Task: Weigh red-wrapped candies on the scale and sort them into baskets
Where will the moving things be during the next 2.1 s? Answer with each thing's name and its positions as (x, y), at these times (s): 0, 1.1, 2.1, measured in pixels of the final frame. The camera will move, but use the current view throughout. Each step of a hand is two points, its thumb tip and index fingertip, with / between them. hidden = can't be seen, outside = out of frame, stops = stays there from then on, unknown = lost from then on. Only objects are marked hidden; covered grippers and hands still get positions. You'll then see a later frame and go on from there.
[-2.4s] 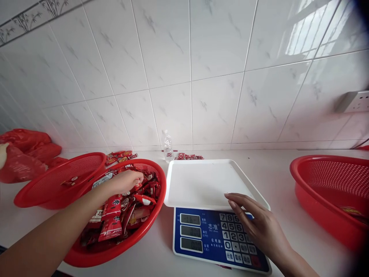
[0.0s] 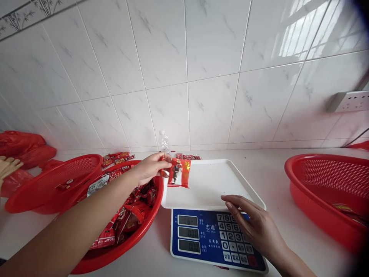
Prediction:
red-wrapped candy packets: (179, 172) (191, 186) (191, 186)
left hand: (172, 166)/(170, 163) (152, 178)/(155, 174) (145, 185)/(148, 180)

